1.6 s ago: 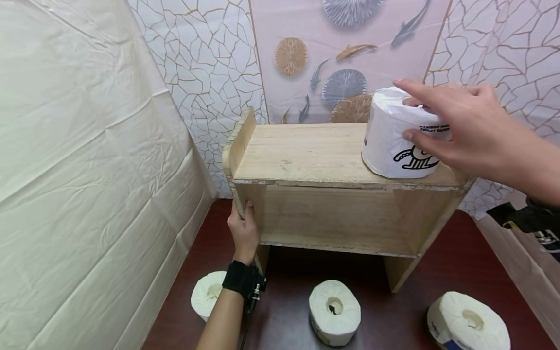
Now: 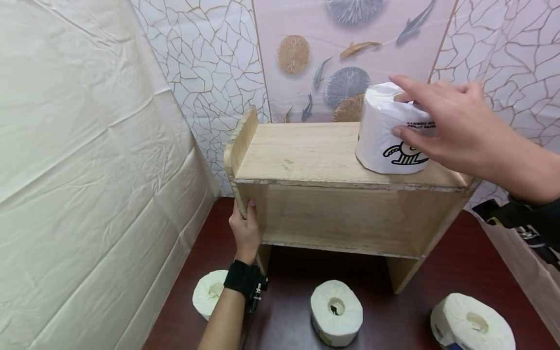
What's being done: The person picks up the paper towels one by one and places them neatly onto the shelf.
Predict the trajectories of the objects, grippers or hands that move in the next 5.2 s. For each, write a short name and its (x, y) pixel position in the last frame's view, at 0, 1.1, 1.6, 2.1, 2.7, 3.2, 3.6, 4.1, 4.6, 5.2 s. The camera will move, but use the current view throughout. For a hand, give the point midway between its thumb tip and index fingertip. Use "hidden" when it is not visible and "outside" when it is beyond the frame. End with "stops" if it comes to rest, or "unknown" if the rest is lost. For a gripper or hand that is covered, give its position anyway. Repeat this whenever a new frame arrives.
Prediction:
left hand: (256, 195) (256, 193) (256, 194) (256, 195) (255, 195) (255, 195) (255, 196) (255, 195) (255, 194) (255, 211)
right hand: (397, 107) (439, 102) (482, 129) (493, 176) (469, 194) (451, 195) (445, 199) (437, 202) stops

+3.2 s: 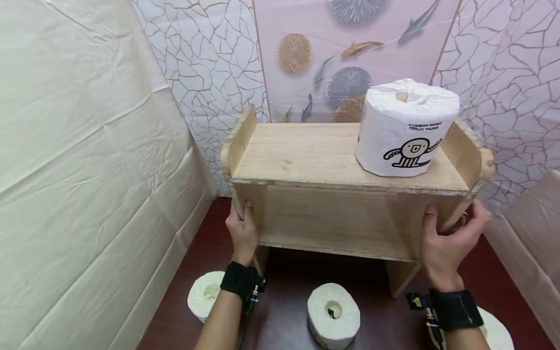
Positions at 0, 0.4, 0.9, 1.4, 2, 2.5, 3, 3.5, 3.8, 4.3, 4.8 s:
left hand: (253, 196) (253, 196) (253, 195) (253, 195) (253, 212) (242, 242) (232, 269) (233, 278) (231, 279) (234, 281) (238, 285)
right hand: (452, 198) (446, 202) (438, 205) stops

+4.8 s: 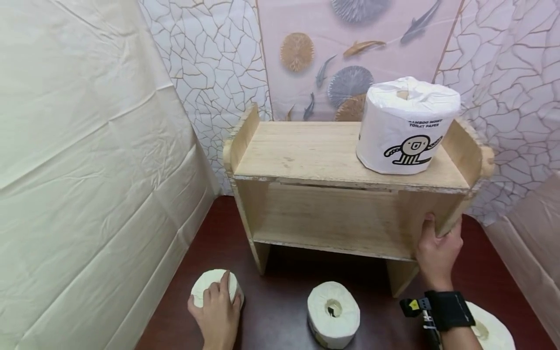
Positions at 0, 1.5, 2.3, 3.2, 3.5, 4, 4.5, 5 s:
cream wrapped paper roll with brown band: (218, 296) (219, 290) (214, 280) (195, 272) (189, 275) (148, 255) (171, 228) (220, 176)
left hand: (238, 282) (244, 277) (240, 261) (235, 239) (233, 225) (229, 198) (241, 180) (263, 148)

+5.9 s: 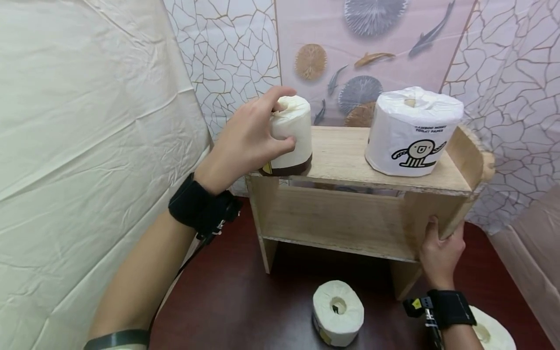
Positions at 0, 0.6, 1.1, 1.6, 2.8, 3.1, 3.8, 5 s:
cream wrapped paper roll with brown band: (285, 136) (290, 124) (291, 128) (293, 128) (284, 125) (285, 126) (291, 126) (301, 120)
left hand: (298, 117) (304, 106) (306, 110) (310, 114) (320, 102) (320, 106) (317, 101) (325, 103)

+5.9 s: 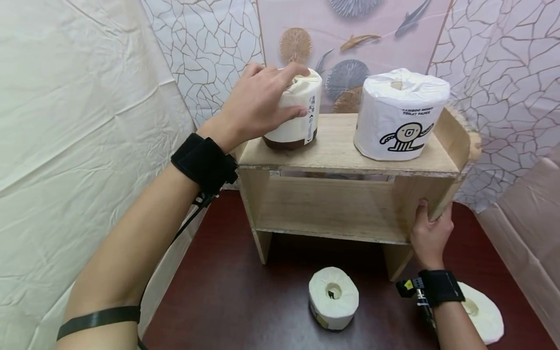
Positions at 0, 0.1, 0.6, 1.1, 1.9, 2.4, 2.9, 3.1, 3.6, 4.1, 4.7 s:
left hand: (312, 95) (311, 94) (305, 96) (308, 103) (314, 91) (327, 80) (326, 89) (326, 92) (324, 94) (319, 87) (322, 83)

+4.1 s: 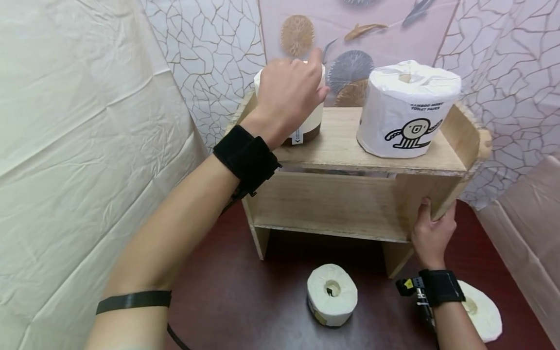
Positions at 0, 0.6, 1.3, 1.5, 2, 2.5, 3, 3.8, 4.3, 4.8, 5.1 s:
left hand: (323, 79) (326, 75) (319, 86) (316, 88) (311, 97) (314, 90) (326, 74) (328, 79) (321, 69) (323, 80) (323, 83)

